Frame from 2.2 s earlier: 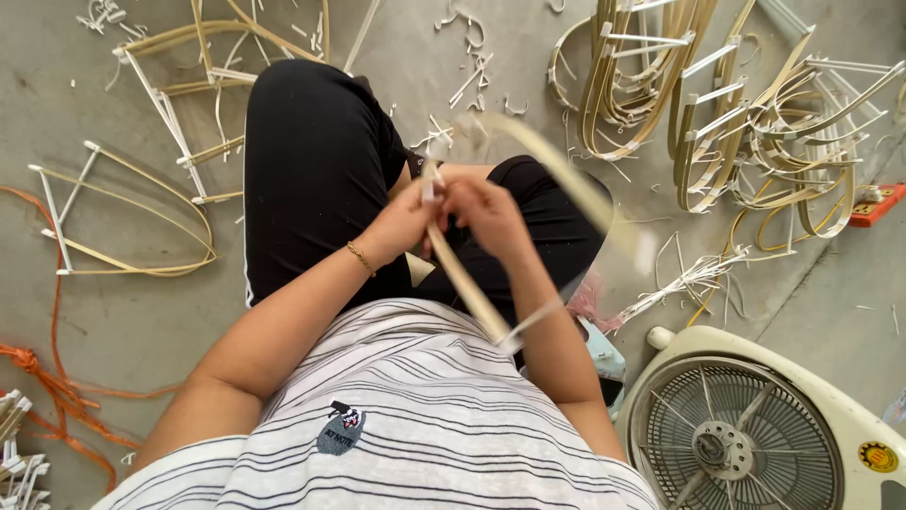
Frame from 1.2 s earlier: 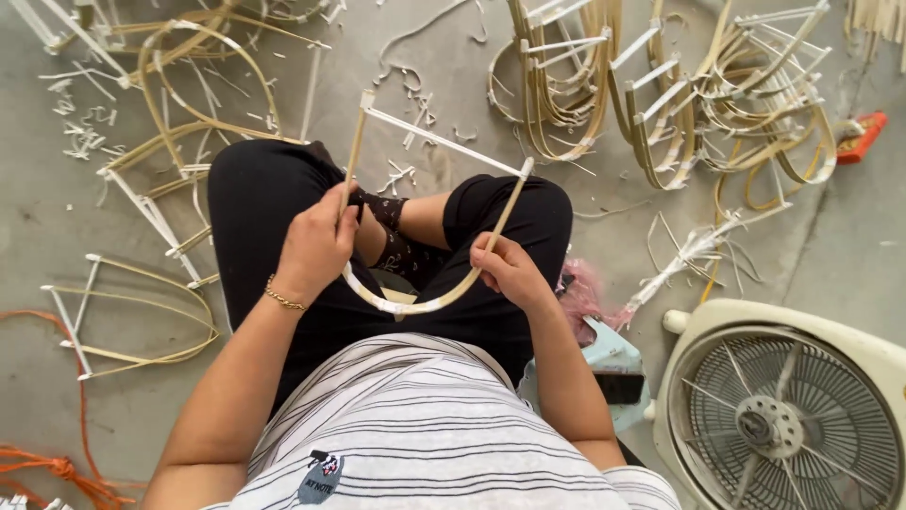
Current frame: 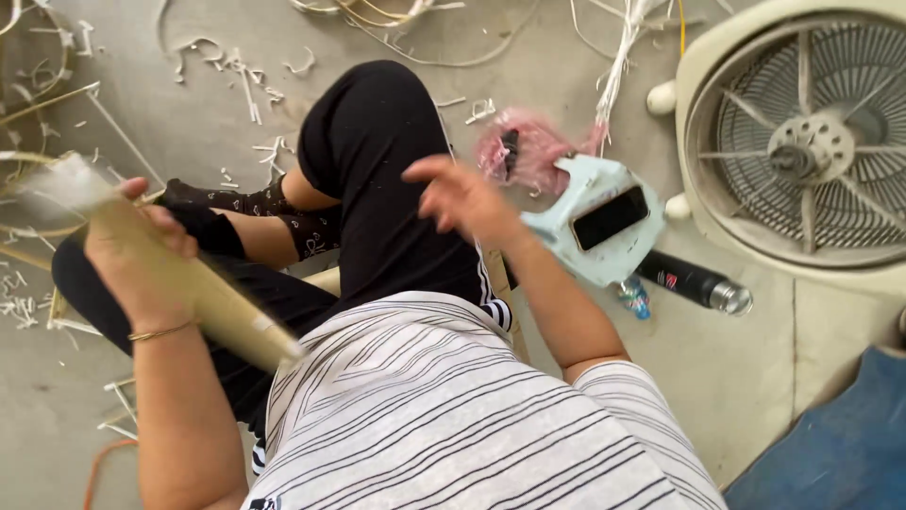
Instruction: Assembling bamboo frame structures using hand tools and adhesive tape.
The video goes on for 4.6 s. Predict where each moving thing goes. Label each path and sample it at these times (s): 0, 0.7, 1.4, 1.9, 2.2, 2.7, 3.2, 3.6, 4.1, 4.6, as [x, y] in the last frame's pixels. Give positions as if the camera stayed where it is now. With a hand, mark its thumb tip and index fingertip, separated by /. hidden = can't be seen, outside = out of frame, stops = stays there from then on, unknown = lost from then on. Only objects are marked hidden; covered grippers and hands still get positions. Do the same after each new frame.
U-shaped bamboo frame with white crossbar: [198, 290] [255, 411] [260, 404] [291, 379] [320, 322] [326, 309] [319, 300] [286, 307] [294, 306] [300, 309]
green-handled scissors: hidden [456, 166] [464, 151] [516, 119] [475, 148] [379, 216] [369, 216] [357, 231] [359, 223] [352, 221]
left hand: [119, 195]/[146, 194] [216, 233]/[237, 240] [246, 220]/[266, 218] [293, 168]/[317, 165] [240, 93]/[253, 80] [154, 51]/[157, 18] [160, 24]/outside [97, 21]/outside [106, 15]/outside outside
right hand: [432, 192]/[413, 175] [467, 198]/[467, 199] [460, 165]/[472, 157] [497, 123]/[515, 131] [525, 119]/[524, 116] [388, 245]/[384, 198] [364, 247]/[385, 207] [357, 265]/[356, 224] [358, 258]/[371, 216] [353, 267]/[369, 213]

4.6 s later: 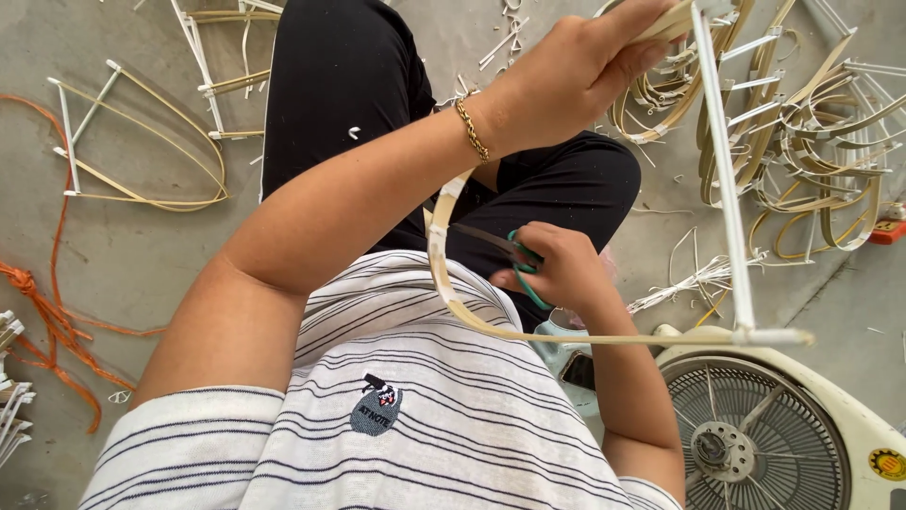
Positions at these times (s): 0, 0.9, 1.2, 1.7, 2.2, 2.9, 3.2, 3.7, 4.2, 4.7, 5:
U-shaped bamboo frame with white crossbar: [446, 290] [454, 277] [422, 223] [406, 197] [423, 214] [427, 250] [490, 274] [527, 290] [453, 225] [418, 180] [419, 166]
green-handled scissors: [512, 252] [619, 258] [600, 276] hidden hidden hidden hidden hidden [510, 246] stops
left hand: [658, 53]/outside [585, 28]/[590, 7] [514, 27]/[522, 47] [464, 92]/[466, 107] [446, 126]/[448, 140] [408, 89]/[441, 114] [416, 97]/[432, 124] [444, 184]/[451, 193] [448, 200]/[456, 171] [425, 188]/[434, 168] [425, 172]/[438, 155]
right hand: [492, 287]/[531, 260] [594, 261]/[601, 264] [592, 283]/[613, 269] [611, 254]/[614, 238] [480, 280]/[474, 238] [517, 255]/[502, 241] [581, 293]/[551, 298] [637, 341]/[601, 335] [491, 294]/[474, 279] [602, 246]/[616, 231] [601, 268]/[606, 266]

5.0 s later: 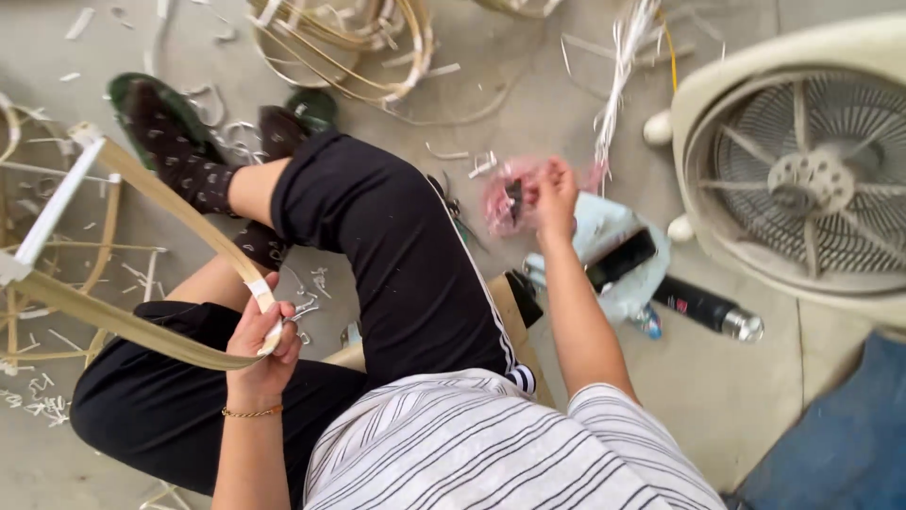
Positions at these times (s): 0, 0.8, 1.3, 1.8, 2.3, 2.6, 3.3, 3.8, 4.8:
U-shaped bamboo frame with white crossbar: [266, 309] [323, 309] [290, 286] [261, 278] [230, 278] [223, 265] [243, 284] [178, 247] [264, 275]
small black and red hand tool: [512, 195] [514, 219] [397, 183] [250, 116] [260, 235] [287, 239] [279, 234] [304, 251] [274, 165]
left hand: [273, 309]/[276, 281] [331, 275]/[340, 241] [327, 268]/[327, 269] [305, 291]/[312, 260] [280, 274]/[280, 236] [280, 267]/[282, 234] [285, 258]/[297, 233] [232, 243]/[227, 228] [292, 293]/[306, 261]
right hand: [541, 173]/[546, 163] [505, 216]/[520, 210] [401, 191]/[404, 149] [254, 149]/[274, 101] [281, 244]/[279, 233] [276, 213]/[272, 198] [277, 217]/[284, 207] [291, 215]/[290, 206] [290, 155]/[302, 154]

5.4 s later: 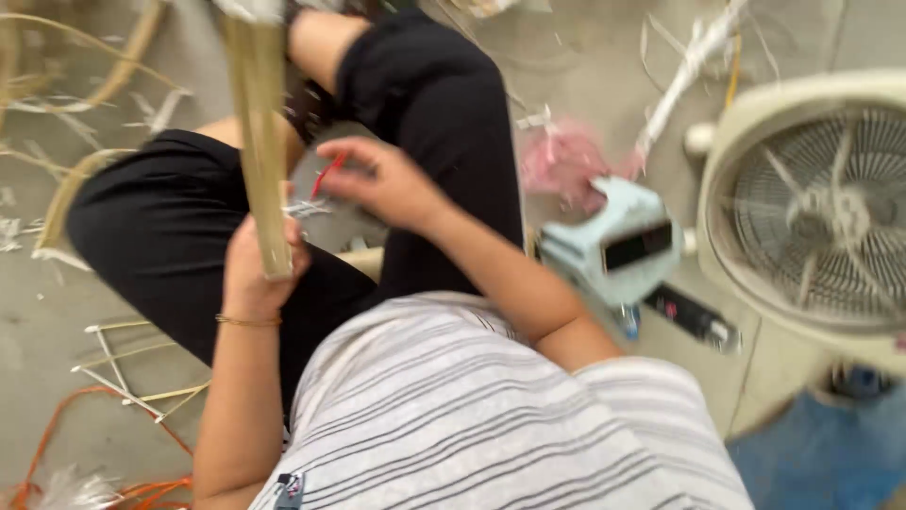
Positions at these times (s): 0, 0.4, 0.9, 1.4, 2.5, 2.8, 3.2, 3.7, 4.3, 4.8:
U-shaped bamboo frame with white crossbar: [269, 213] [270, 227] [397, 270] [358, 245] [187, 34] stops
U-shaped bamboo frame with white crossbar and loose tie ends: hidden hidden hidden hidden outside outside [369, 153] [360, 209] [372, 236] [382, 210]
small black and red hand tool: [337, 170] [559, 145] [561, 168] stops
left hand: [279, 218]/[290, 222] [272, 216]/[261, 191] [341, 232]/[324, 209] [251, 152]/[238, 124] [173, 142]/[149, 141] [168, 138]/[146, 136] [286, 126]/[271, 84] [298, 149]/[312, 111] [274, 156]/[287, 138] [288, 167]/[310, 159]
right hand: [336, 185]/[332, 148] [570, 118]/[597, 101] [470, 144]/[456, 128] [433, 215]/[444, 150] [471, 23]/[475, 8] outside [458, 76]/[425, 86] [398, 268]/[392, 243] [407, 256]/[409, 244] [470, 167]/[446, 164]

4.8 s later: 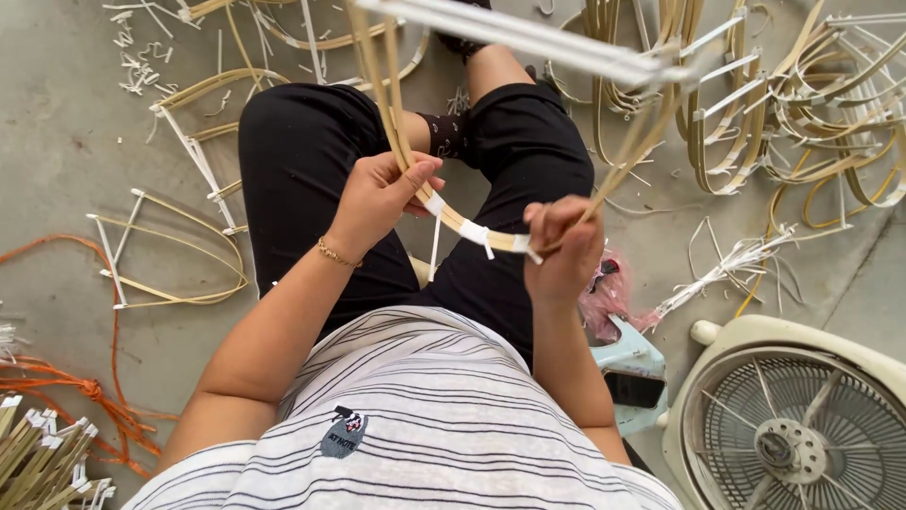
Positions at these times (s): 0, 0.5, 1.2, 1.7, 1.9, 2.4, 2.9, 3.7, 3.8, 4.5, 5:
U-shaped bamboo frame with white crossbar and loose tie ends: [474, 234] [464, 202] [439, 205] [422, 172] [423, 133] [465, 141] [480, 129] [472, 166] [467, 164] [464, 154] [455, 165]
left hand: [427, 165]/[440, 168] [414, 166]/[412, 130] [396, 151]/[400, 118] [414, 155]/[431, 136] [374, 149]/[433, 130] [443, 205]/[456, 190] [425, 179]/[439, 145] [420, 207]/[434, 181] [418, 206]/[433, 180] [429, 172]/[447, 146] [425, 175]/[436, 158]
right hand: [582, 237]/[557, 225] [546, 201]/[562, 170] [512, 204]/[514, 183] [481, 225]/[499, 211] [475, 234]/[495, 225] [433, 241]/[432, 226] [414, 172]/[425, 189] [436, 204]/[442, 204] [430, 206]/[436, 205] [430, 168]/[429, 196] [429, 185]/[436, 183]

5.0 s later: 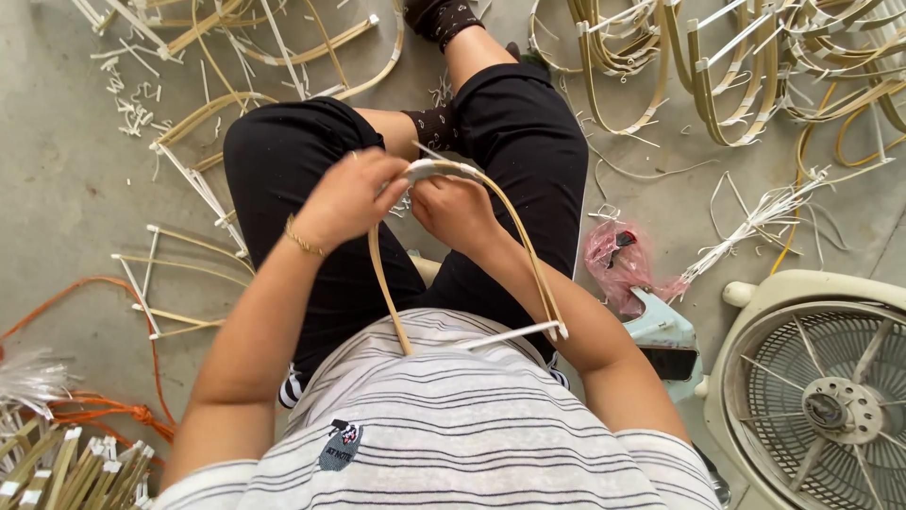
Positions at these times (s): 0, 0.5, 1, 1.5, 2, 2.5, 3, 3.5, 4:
U-shaped bamboo frame with white crossbar and loose tie ends: [432, 166] [428, 158] [419, 172] [218, 174] [383, 229] [419, 235] [409, 231] [421, 238] [393, 208]
green-handled scissors: hidden hidden hidden [540, 243] [538, 238] [535, 231] [485, 231] [480, 223] [476, 247]
left hand: [404, 179]/[413, 161] [421, 169]/[433, 149] [416, 172]/[411, 165] [218, 81]/[240, 87] [394, 196]/[407, 191] [432, 210]/[444, 192] [416, 199]/[438, 168] [426, 203]/[448, 173] [392, 162]/[409, 158]
right hand: [410, 189]/[417, 186] [444, 154]/[417, 201] [422, 178]/[437, 192] [583, 162]/[580, 161] [503, 243]/[511, 246] [521, 243]/[535, 205] [481, 241]/[482, 209] [473, 234]/[478, 200] [462, 263]/[465, 219]

